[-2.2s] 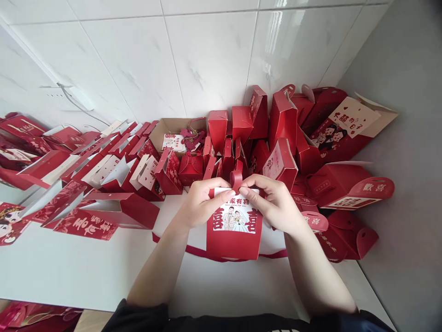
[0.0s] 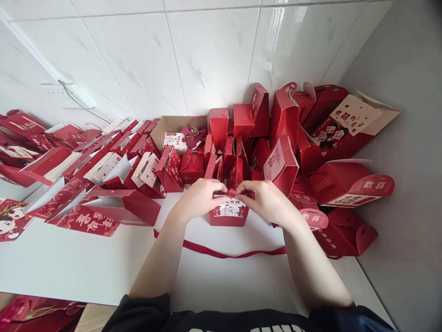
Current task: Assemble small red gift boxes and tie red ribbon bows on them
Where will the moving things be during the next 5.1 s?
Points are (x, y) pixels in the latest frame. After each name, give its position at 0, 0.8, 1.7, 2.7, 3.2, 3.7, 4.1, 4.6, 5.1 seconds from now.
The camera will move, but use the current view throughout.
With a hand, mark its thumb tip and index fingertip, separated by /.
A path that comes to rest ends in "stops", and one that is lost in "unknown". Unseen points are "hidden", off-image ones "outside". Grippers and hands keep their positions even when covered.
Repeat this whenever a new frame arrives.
red window gift box with wedding couple picture: (229, 208) (230, 209) (230, 209) (233, 222) (233, 222) (233, 222) (230, 219) (230, 219) (229, 209)
left hand: (230, 197)/(227, 200) (228, 198)/(221, 205) (228, 200)/(221, 203) (227, 180)/(208, 194) (226, 180)/(210, 197) (225, 180)/(209, 198) (223, 179)/(202, 195) (226, 187)/(215, 200) (225, 196)/(222, 196)
right hand: (239, 194)/(238, 200) (240, 195)/(236, 200) (240, 196)/(238, 205) (239, 184)/(235, 186) (238, 189)/(231, 188) (239, 189)/(230, 188) (234, 190)/(234, 186) (232, 192)/(232, 195) (235, 193)/(232, 196)

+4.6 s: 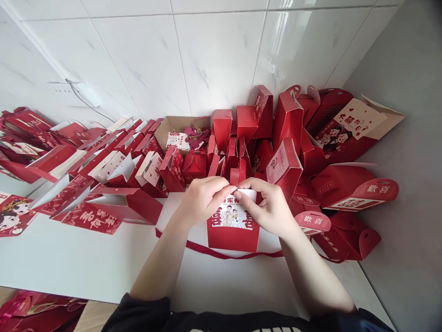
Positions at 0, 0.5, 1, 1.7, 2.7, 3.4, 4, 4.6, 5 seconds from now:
red window gift box with wedding couple picture: (233, 219) (233, 209) (232, 214) (233, 213) (228, 216) (230, 220) (231, 220) (224, 220) (223, 221)
left hand: (231, 187)/(219, 199) (229, 196)/(226, 197) (231, 197)/(230, 199) (225, 191)/(224, 198) (231, 200)/(220, 202) (234, 203)/(233, 197) (235, 210)/(231, 209) (237, 228)/(220, 209) (214, 212)/(211, 218)
right hand: (236, 193)/(236, 195) (240, 193)/(236, 197) (239, 195)/(236, 198) (237, 192)/(238, 191) (233, 198)/(241, 202) (236, 191)/(245, 203) (232, 201)/(239, 209) (244, 193)/(232, 189) (239, 208)/(228, 199)

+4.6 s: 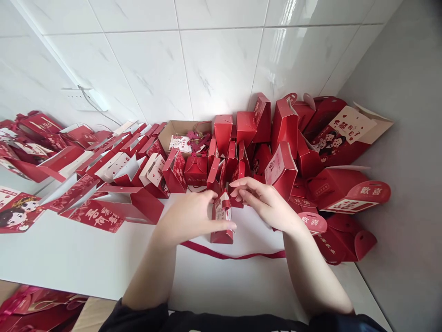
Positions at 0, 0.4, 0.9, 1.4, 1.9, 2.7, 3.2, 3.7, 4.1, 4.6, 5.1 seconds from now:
red window gift box with wedding couple picture: (222, 218) (222, 219) (221, 211) (222, 210) (222, 208) (224, 185) (208, 173) (207, 177) (209, 177) (209, 182) (221, 169)
left hand: (234, 225)/(219, 208) (213, 210)/(210, 216) (218, 199)/(217, 204) (218, 197)/(216, 204) (219, 197)/(218, 202) (213, 171)/(217, 162) (189, 158)/(195, 153) (191, 162)/(198, 158) (195, 164)/(199, 160) (199, 168)/(200, 172) (183, 160)/(202, 155)
right hand: (241, 192)/(231, 188) (237, 207)/(227, 198) (233, 201)/(228, 203) (232, 198)/(228, 202) (233, 197)/(228, 198) (247, 152)/(243, 150) (230, 155)/(213, 154) (236, 155)/(223, 151) (236, 154)/(220, 157) (228, 159)/(225, 152) (251, 150)/(255, 148)

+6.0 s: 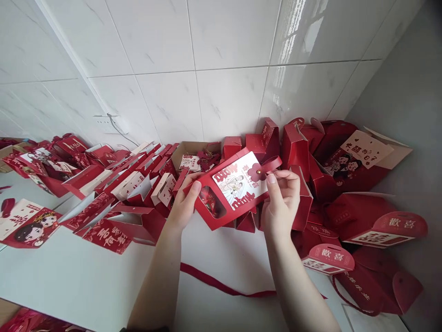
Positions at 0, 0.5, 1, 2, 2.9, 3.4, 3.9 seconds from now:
red window gift box with wedding couple picture: (231, 189) (235, 195) (227, 193) (202, 179) (203, 213) (162, 246) outside
right hand: (270, 177)/(276, 176) (271, 177)/(268, 169) (259, 178)/(252, 172) (221, 207)/(224, 175) (222, 233)/(217, 204) (232, 240)/(223, 219) (239, 233)/(232, 217)

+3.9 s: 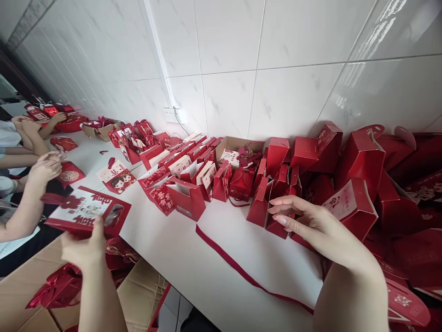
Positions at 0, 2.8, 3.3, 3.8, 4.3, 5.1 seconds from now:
red window gift box with wedding couple picture: (90, 213) hidden hidden hidden (151, 178) (151, 178)
small red gift box with rounded flaps and cord handle: (423, 263) (423, 263) outside (440, 296) (254, 233) (258, 234)
right hand: (279, 217)/(271, 204) outside outside outside (268, 253)/(273, 256) (270, 245)/(261, 239)

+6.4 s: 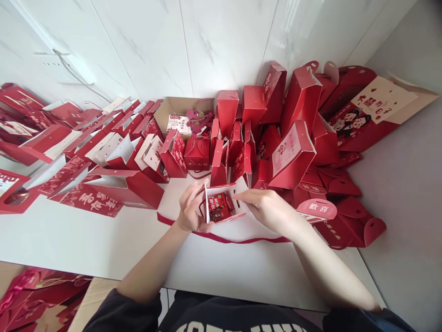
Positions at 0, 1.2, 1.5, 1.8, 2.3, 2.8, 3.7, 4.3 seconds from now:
small red gift box with rounded flaps and cord handle: (223, 204) (239, 214) (235, 211) (230, 207) (230, 199) (230, 199) (227, 199) (225, 201)
right hand: (246, 200)/(231, 200) (244, 190)/(239, 196) (240, 223)/(244, 215) (241, 221)/(241, 225) (243, 214)/(238, 196) (240, 219)/(234, 197) (238, 200)/(238, 185) (246, 214)/(242, 213)

